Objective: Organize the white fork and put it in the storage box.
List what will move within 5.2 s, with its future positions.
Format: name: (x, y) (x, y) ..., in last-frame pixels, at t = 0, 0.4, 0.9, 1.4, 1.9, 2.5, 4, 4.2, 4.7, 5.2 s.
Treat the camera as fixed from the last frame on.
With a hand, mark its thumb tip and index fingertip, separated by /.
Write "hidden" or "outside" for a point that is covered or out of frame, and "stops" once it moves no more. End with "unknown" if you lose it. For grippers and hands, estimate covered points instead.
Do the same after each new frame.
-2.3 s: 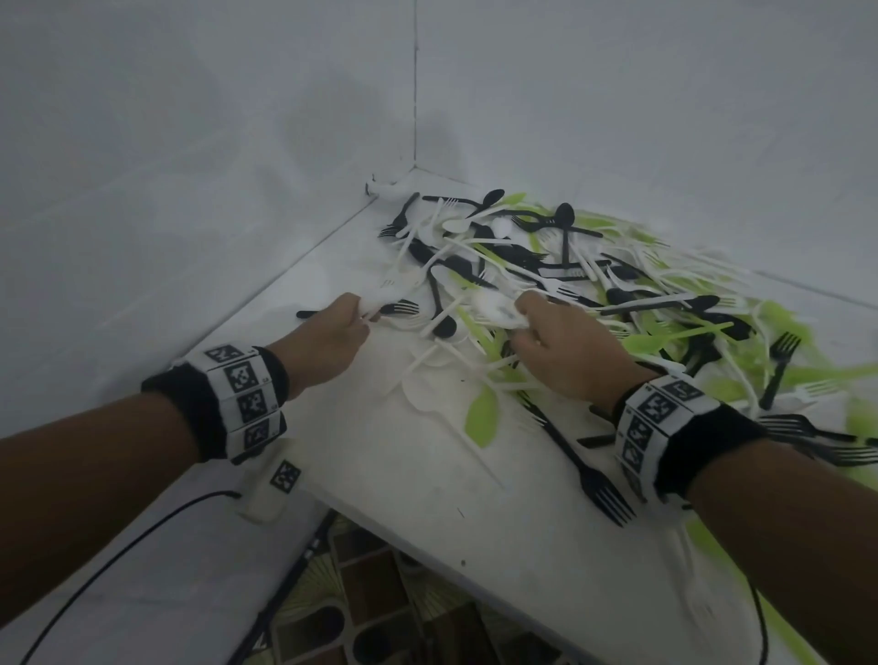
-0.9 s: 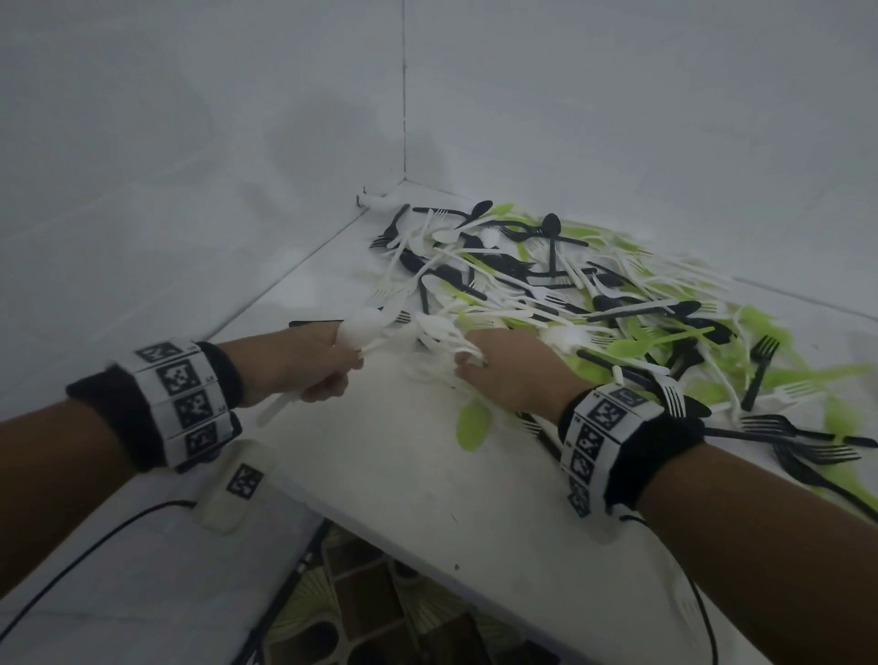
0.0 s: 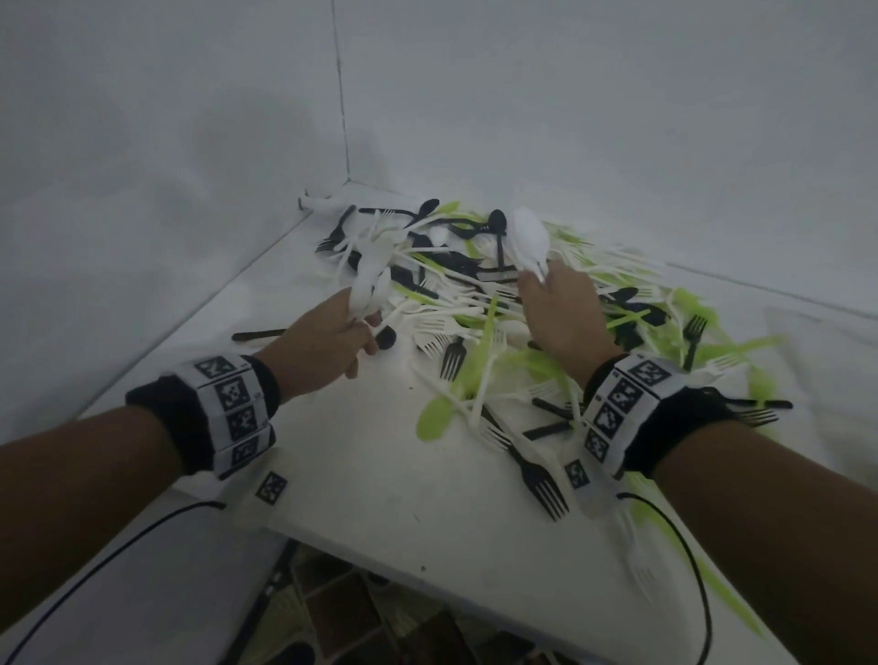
bunch of white plastic spoons: (370, 285) (462, 306) (419, 282) (479, 283) (509, 348) (506, 336) (497, 348) (513, 318) (398, 144) (325, 219)
bunch of white plastic spoons: (530, 244) (531, 319) (526, 300) (544, 257) (586, 299) (568, 297) (557, 308) (559, 305) (540, 256) (422, 257)
left hand: (367, 323)/(378, 324) (458, 330)/(443, 337) (410, 315)/(388, 321) (470, 307)/(431, 302) (486, 363)/(470, 351) (487, 367)/(475, 341) (467, 358)/(494, 336) (500, 326)/(496, 318) (424, 165)/(418, 165) (339, 261)/(335, 261)
right hand: (526, 265)/(531, 292) (544, 341)/(547, 358) (533, 325)/(551, 336) (548, 277)/(567, 294) (574, 316)/(586, 334) (568, 323)/(579, 322) (542, 358)/(580, 321) (540, 352)/(578, 323) (544, 280)/(550, 298) (434, 282)/(446, 293)

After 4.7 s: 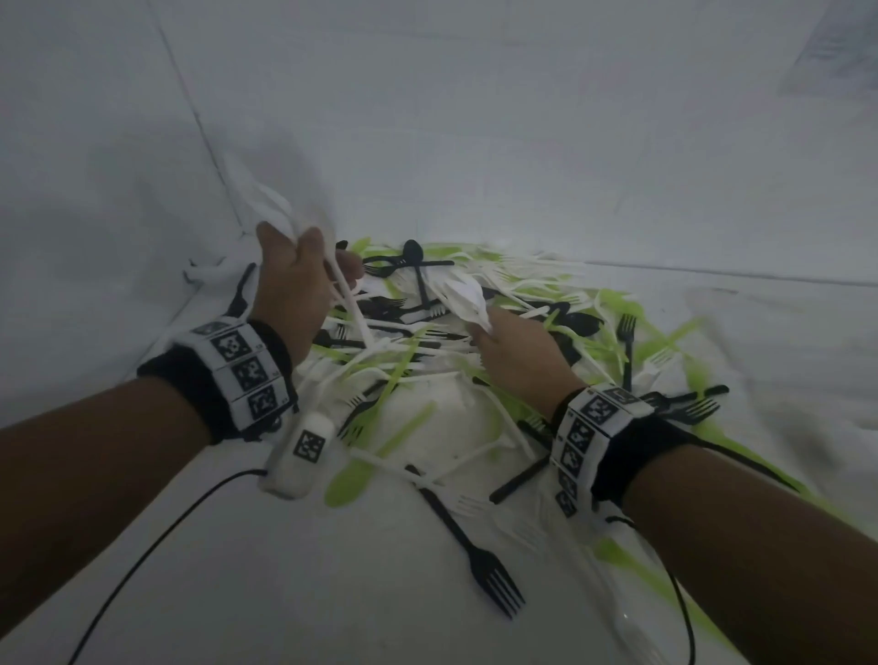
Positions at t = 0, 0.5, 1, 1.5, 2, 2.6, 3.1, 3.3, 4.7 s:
bunch of white plastic spoons: (274, 213) (208, 309) (211, 400) (236, 390) (296, 320) (523, 293) (665, 336) (675, 326) (713, 350)
bunch of white plastic spoons: (462, 296) (335, 322) (304, 351) (338, 340) (435, 287) (627, 314) (864, 382) (838, 364) (761, 343)
left hand: (310, 230)/(304, 229) (237, 353)/(232, 353) (230, 426)/(186, 425) (230, 411)/(210, 422) (293, 339)/(276, 357) (536, 321)/(535, 344) (673, 360)/(655, 374) (658, 355)/(669, 370) (713, 386)/(724, 402)
right hand: (471, 322)/(482, 336) (354, 346)/(370, 358) (327, 371)/(335, 365) (374, 362)/(379, 354) (436, 322)/(446, 309) (583, 326)/(582, 315) (816, 369)/(798, 381) (789, 368)/(774, 380) (725, 350)/(696, 361)

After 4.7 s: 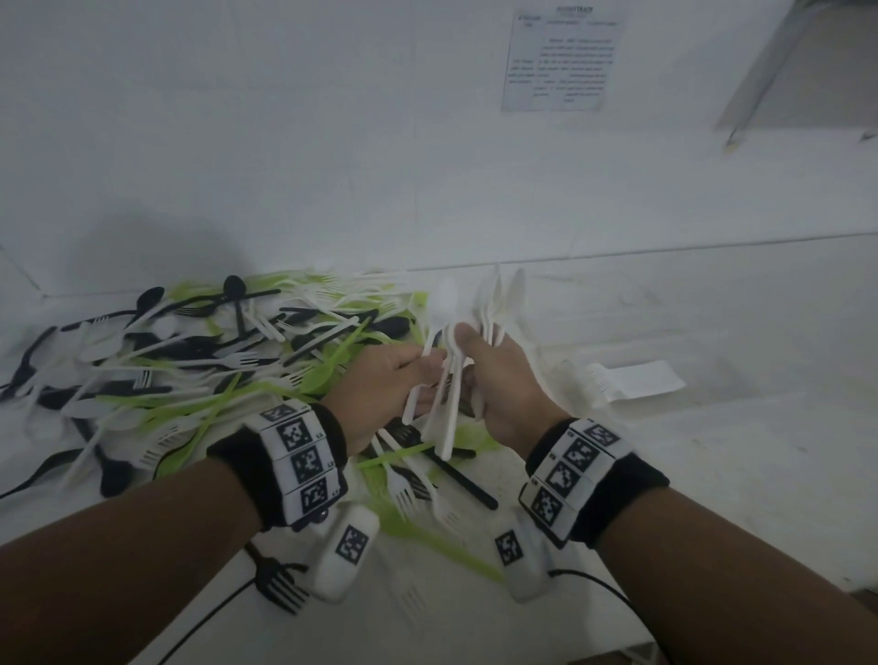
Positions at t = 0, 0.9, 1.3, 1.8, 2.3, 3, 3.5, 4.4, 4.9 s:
bunch of white plastic spoons: (436, 329) (420, 358) (401, 359) (401, 348) (381, 343) (386, 360) (396, 365) (387, 337) (515, 346)
bunch of white plastic spoons: (487, 315) (467, 309) (469, 301) (448, 303) (459, 311) (449, 320) hidden hidden hidden
left hand: (440, 359)/(455, 371) (422, 346)/(427, 336) (415, 338)/(436, 333) (432, 322)/(414, 317) (382, 309)/(387, 305) (385, 327)/(389, 311) (421, 291)/(390, 296) (377, 337)/(385, 319) (523, 352)/(527, 335)
right hand: (460, 327)/(448, 341) (421, 325)/(417, 339) (418, 319)/(437, 347) (427, 329)/(425, 342) (454, 331)/(428, 344) (431, 338)/(408, 333) (423, 336)/(398, 323) (426, 353)/(436, 348) (540, 359)/(541, 348)

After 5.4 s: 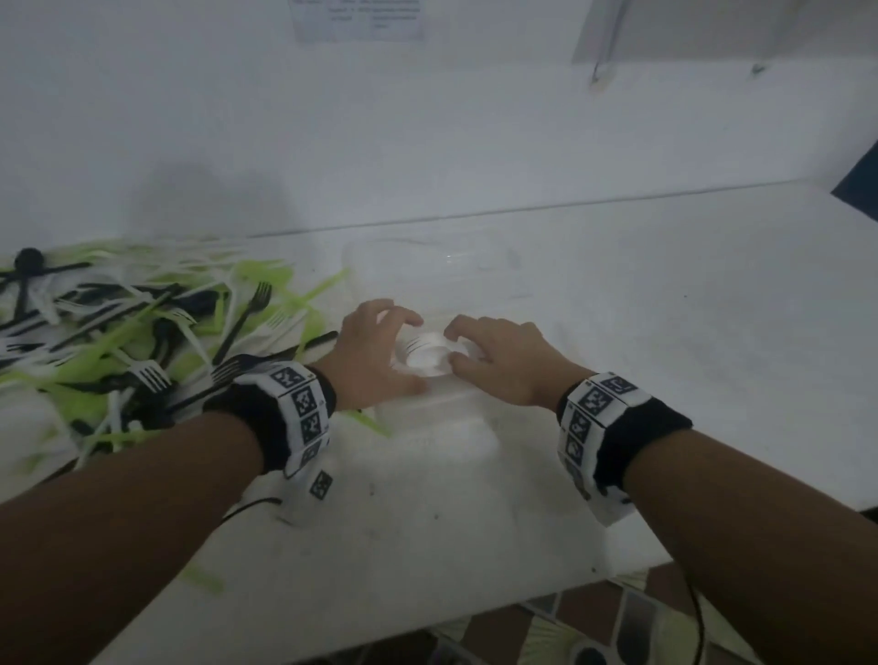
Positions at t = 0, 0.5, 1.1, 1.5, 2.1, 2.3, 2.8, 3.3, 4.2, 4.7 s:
bunch of white plastic spoons: (427, 352) (426, 357) (429, 374) (412, 365) (426, 366) (427, 366) (419, 362) hidden hidden hidden
left hand: (431, 387)/(420, 329) (406, 369)/(407, 344) (412, 366)/(408, 343) (419, 398)/(407, 346) (418, 394)/(405, 347) (414, 394)/(405, 346) (424, 388)/(411, 335) (145, 335)/(122, 340) outside outside
right hand: (451, 354)/(452, 344) (445, 357)/(441, 350) (459, 383)/(459, 374) (434, 388)/(449, 372) (461, 384)/(467, 367) (458, 383)/(465, 364) (449, 384)/(474, 358) (228, 313)/(260, 293) outside outside

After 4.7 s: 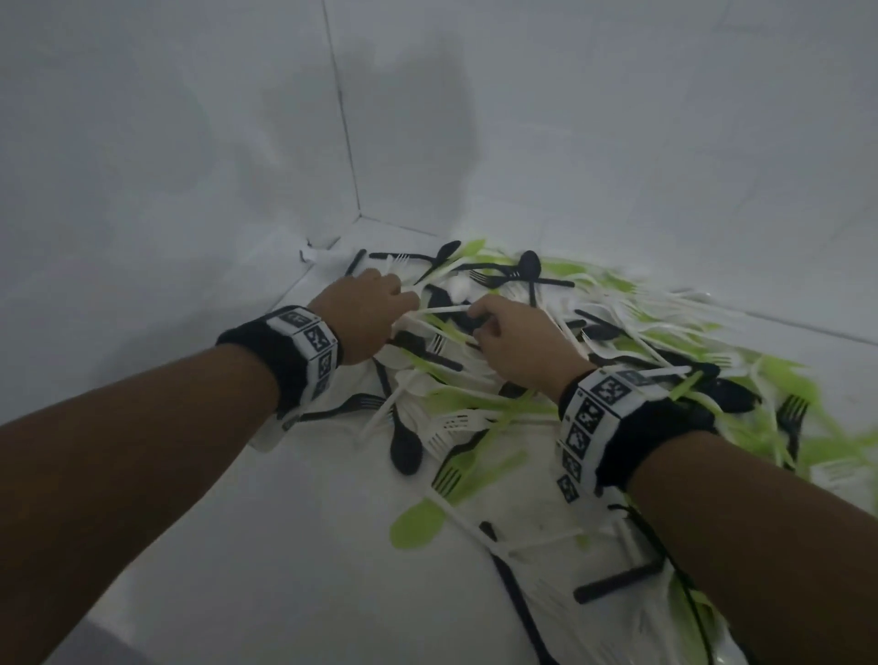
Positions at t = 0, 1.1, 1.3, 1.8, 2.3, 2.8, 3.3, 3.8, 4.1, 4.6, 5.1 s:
handful of white plastic cutlery: (416, 302) (370, 225) (353, 278) (374, 321) (378, 328) (267, 254) (265, 242) (337, 301) (346, 279) (295, 271) (318, 266)
handful of white plastic cutlery: (461, 289) (439, 294) (432, 297) (458, 223) (450, 370) (448, 357) (446, 269) (404, 307) (433, 273) (367, 301) (425, 219)
left hand: (390, 324)/(408, 304) (371, 222)/(367, 227) (355, 305)/(353, 280) (380, 338)/(362, 333) (363, 320)/(358, 327) (276, 255)/(278, 264) (292, 263)/(281, 268) (341, 321)/(315, 331) (337, 309)/(324, 318) (305, 298)/(299, 315) (326, 291)/(323, 304)
right hand: (480, 327)/(470, 317) (448, 298)/(448, 283) (442, 300)/(453, 291) (471, 223)/(470, 226) (458, 399)/(478, 392) (441, 381)/(468, 384) (456, 295)/(463, 302) (411, 321)/(431, 341) (445, 294)/(452, 310) (408, 310)/(379, 293) (428, 239)/(437, 236)

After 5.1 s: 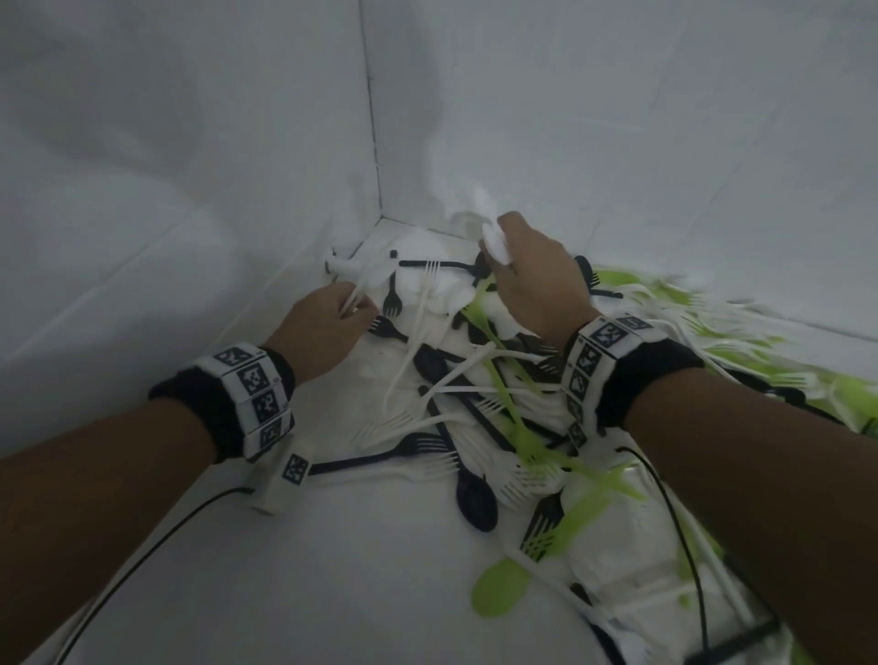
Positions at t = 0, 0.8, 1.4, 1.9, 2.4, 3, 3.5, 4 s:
handful of white plastic cutlery: (365, 280) (465, 287) (395, 353) (302, 288) (322, 356) (353, 337) (389, 326) (525, 336)
handful of white plastic cutlery: (487, 228) (530, 255) (485, 270) (436, 319) (424, 333) (508, 289) (570, 291) (632, 292)
left hand: (371, 306)/(366, 320) (436, 308)/(421, 316) (369, 371)/(361, 366) (321, 326)/(325, 344) (326, 378)/(308, 385) (362, 370)/(342, 367) (397, 360)/(371, 369) (499, 331)/(506, 320)
right hand: (488, 249)/(495, 245) (518, 281)/(526, 287) (482, 299)/(496, 315) (457, 346)/(474, 354) (431, 359)/(447, 354) (529, 314)/(534, 313) (571, 312)/(579, 325) (627, 312)/(634, 319)

